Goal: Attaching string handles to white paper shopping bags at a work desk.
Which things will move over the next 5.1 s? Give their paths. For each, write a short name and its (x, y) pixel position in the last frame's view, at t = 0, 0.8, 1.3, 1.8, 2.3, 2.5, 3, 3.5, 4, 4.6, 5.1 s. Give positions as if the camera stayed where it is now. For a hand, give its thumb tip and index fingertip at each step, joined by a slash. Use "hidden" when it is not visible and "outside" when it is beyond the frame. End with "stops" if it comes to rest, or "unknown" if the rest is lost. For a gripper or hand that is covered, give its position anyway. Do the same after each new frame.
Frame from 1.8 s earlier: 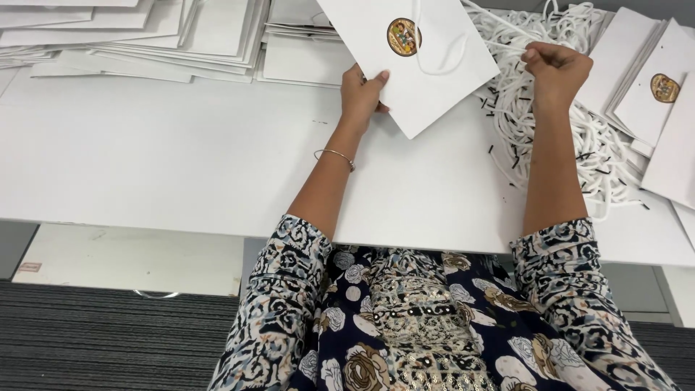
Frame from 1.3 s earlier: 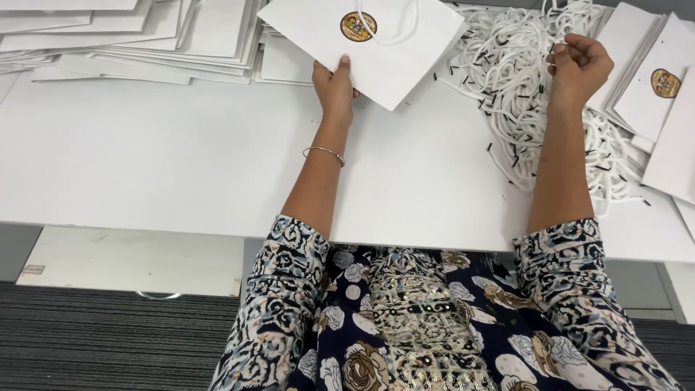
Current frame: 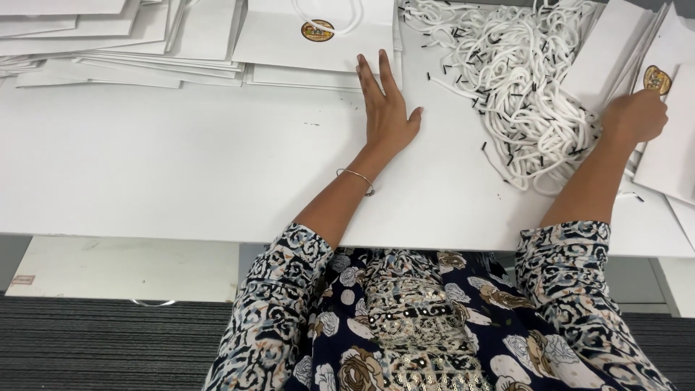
white paper bag with round logo and punched holes: (665, 65) (646, 33) (501, 40) (421, 144) (421, 151) stops
white string handle with black tips: hidden hidden hidden hidden hidden (493, 64) (463, 122) (445, 133) (442, 140) stops
left hand: (422, 108)/(379, 51) (418, 111)/(384, 58) (328, 36)/(357, 44) (367, 70)/(325, 42) (379, 189)/(401, 113) (376, 183)/(398, 113) (381, 180)/(393, 118) (380, 165)/(391, 116) (374, 157)/(392, 130) (379, 152)/(391, 130) (380, 140)/(390, 131)
right hand: (631, 98)/(639, 103) (672, 62)/(678, 58) (565, 54)/(563, 50) (517, 89)/(523, 82) (518, 84)/(524, 78) (506, 64)/(509, 64) (427, 125)/(427, 109) (405, 132)/(400, 128) (405, 141)/(393, 142) (395, 142)/(390, 138) (394, 144)/(390, 140)

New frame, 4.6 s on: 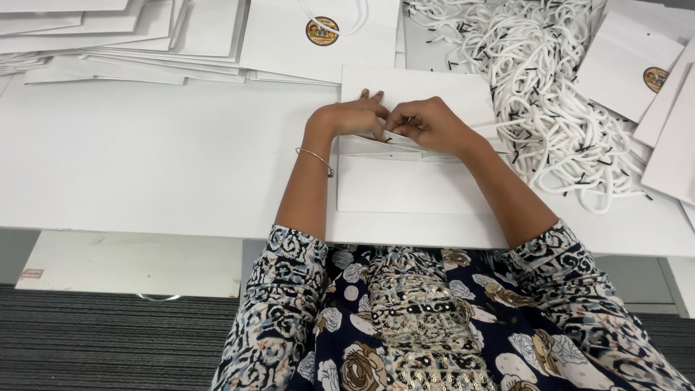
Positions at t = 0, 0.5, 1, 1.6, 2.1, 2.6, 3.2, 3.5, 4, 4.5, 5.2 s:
white paper bag with round logo and punched holes: (419, 142) (420, 142) (421, 135) (422, 133) (425, 131) (428, 127) (426, 128) (424, 128) (420, 129) stops
white string handle with black tips: (441, 130) (440, 130) (431, 125) (421, 106) (434, 87) (447, 67) (414, 91) (415, 90) (414, 93) (415, 95) (412, 99)
left hand: (380, 143)/(392, 122) (381, 131)/(391, 123) (386, 136)/(390, 123) (374, 136)/(394, 119) (415, 127)/(441, 89) (413, 125)/(440, 70) (439, 138)/(442, 137) (448, 137)/(439, 138) (430, 125)/(436, 124) (428, 126)/(435, 120) (431, 123)/(438, 118)
right hand: (396, 132)/(390, 128) (395, 135)/(391, 131) (391, 134)/(392, 132) (414, 95)/(422, 87) (421, 87)/(415, 82) (481, 57)/(487, 50) (462, 99)/(452, 88) (460, 110)/(479, 108) (466, 118)/(466, 108) (455, 104)/(453, 107) (455, 112)/(453, 112)

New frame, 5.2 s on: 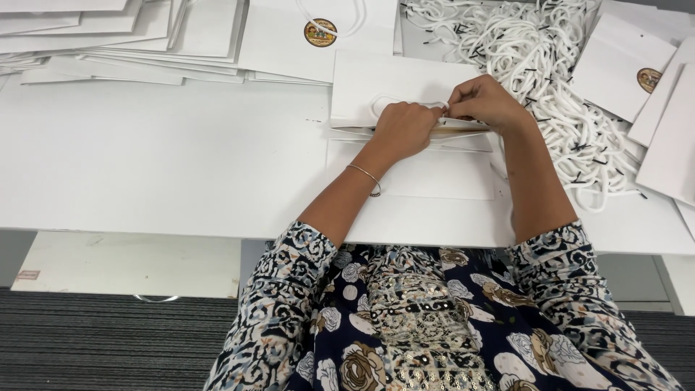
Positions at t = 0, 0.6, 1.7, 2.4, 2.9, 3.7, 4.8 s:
white string handle with black tips: (408, 100) (432, 105) (434, 109) (436, 110) (436, 110) (464, 82) hidden
left hand: (427, 123)/(434, 118) (428, 121)/(436, 113) (423, 120)/(426, 120) (430, 118)/(424, 119) (430, 117)/(425, 117) (436, 119)/(428, 121) (449, 105)/(438, 111)
right hand: (451, 112)/(449, 112) (445, 133)/(444, 119) (442, 120)/(447, 111) (445, 109)/(443, 107) (447, 110)/(443, 102) (473, 73)/(484, 59) (460, 113)/(445, 107)

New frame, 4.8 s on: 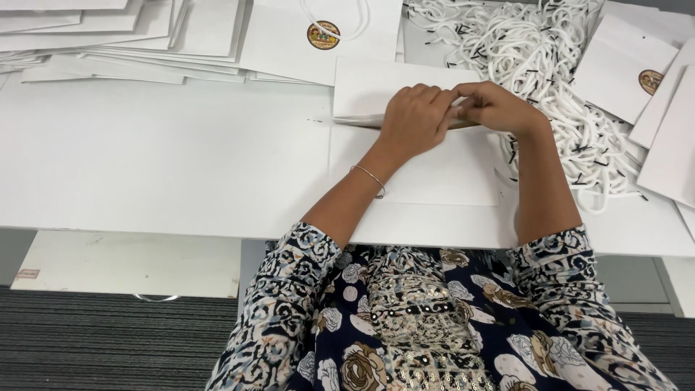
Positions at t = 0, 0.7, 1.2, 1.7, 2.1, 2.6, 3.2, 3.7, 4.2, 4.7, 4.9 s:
white paper bag with round logo and punched holes: (414, 130) (412, 129) (416, 129) (423, 116) (404, 93) (408, 153) (408, 150) (411, 141) stops
white string handle with black tips: (509, 185) (510, 196) (440, 145) (440, 145) (440, 145) (440, 145) (440, 145) (431, 177) (443, 172) (440, 139) (438, 137)
left hand: (451, 107)/(439, 112) (497, 219)/(505, 219) (434, 148)/(424, 136) (383, 110)/(387, 104) (357, 93)/(385, 90) (349, 113)/(376, 116) (373, 134)/(368, 110) (373, 129)/(369, 106) (371, 106)/(368, 101) (371, 134)/(369, 103) (369, 132)/(366, 105)
right hand: (461, 114)/(446, 108) (452, 113)/(444, 110) (455, 109)/(446, 106) (454, 92)/(457, 77) (453, 91)/(451, 86) (438, 127)/(438, 122) (437, 108)/(445, 106) (426, 184)/(418, 173) (416, 229)/(413, 217) (383, 123)/(384, 112) (377, 112)/(378, 106)

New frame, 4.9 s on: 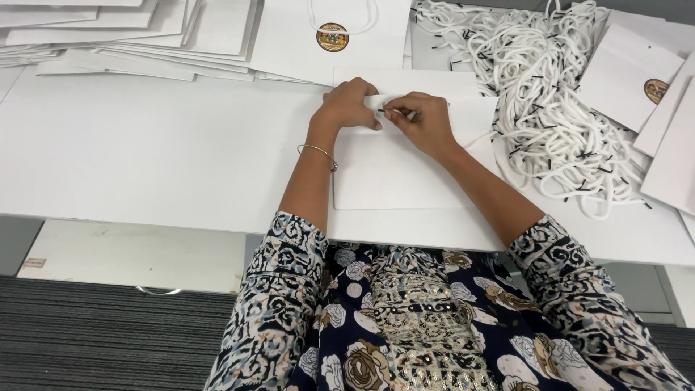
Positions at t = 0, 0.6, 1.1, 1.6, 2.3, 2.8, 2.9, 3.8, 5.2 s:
white paper bag with round logo and punched holes: (415, 139) (418, 140) (418, 141) (418, 141) (419, 144) (419, 144) (418, 144) (419, 143) (433, 141)
white string handle with black tips: (447, 139) (451, 144) (453, 142) (453, 142) (456, 143) (434, 129) (437, 123) (448, 116) (455, 120)
left hand: (377, 133)/(375, 106) (376, 134)/(374, 109) (375, 133)/(371, 104) (376, 132)/(372, 105) (381, 134)/(376, 109) (381, 135)/(375, 109) (382, 134)/(375, 108) (436, 153)/(399, 101) (452, 122)/(436, 98)
right hand: (386, 113)/(387, 108) (391, 114)/(398, 115) (381, 111)/(398, 95) (380, 114)/(388, 104) (386, 112)/(403, 96) (412, 112)/(419, 121) (422, 92)/(427, 112) (455, 75)/(441, 79) (471, 107)/(467, 90)

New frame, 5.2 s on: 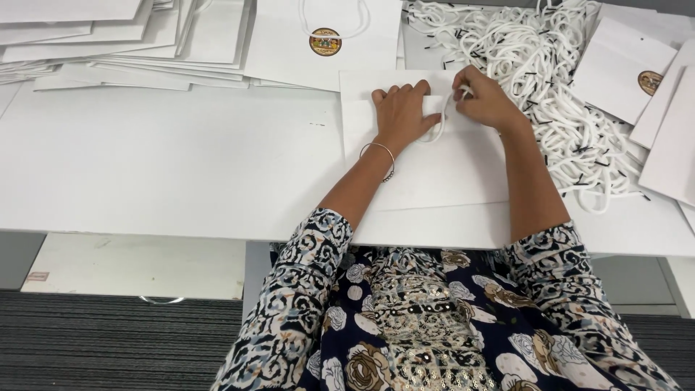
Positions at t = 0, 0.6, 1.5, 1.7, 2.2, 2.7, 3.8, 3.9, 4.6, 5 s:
white string handle with black tips: (443, 119) (456, 132) (456, 135) (455, 139) (452, 144) (450, 142) (454, 143) (455, 146) (452, 147) (450, 148)
right hand: (460, 106)/(456, 89) (472, 80)/(470, 81) (466, 99)/(469, 92) (463, 103)/(463, 95) (454, 105)/(457, 99) (453, 107)/(460, 93) (457, 95)/(458, 92) (458, 95)/(461, 91) (456, 121)/(460, 98) (454, 113)/(459, 94)

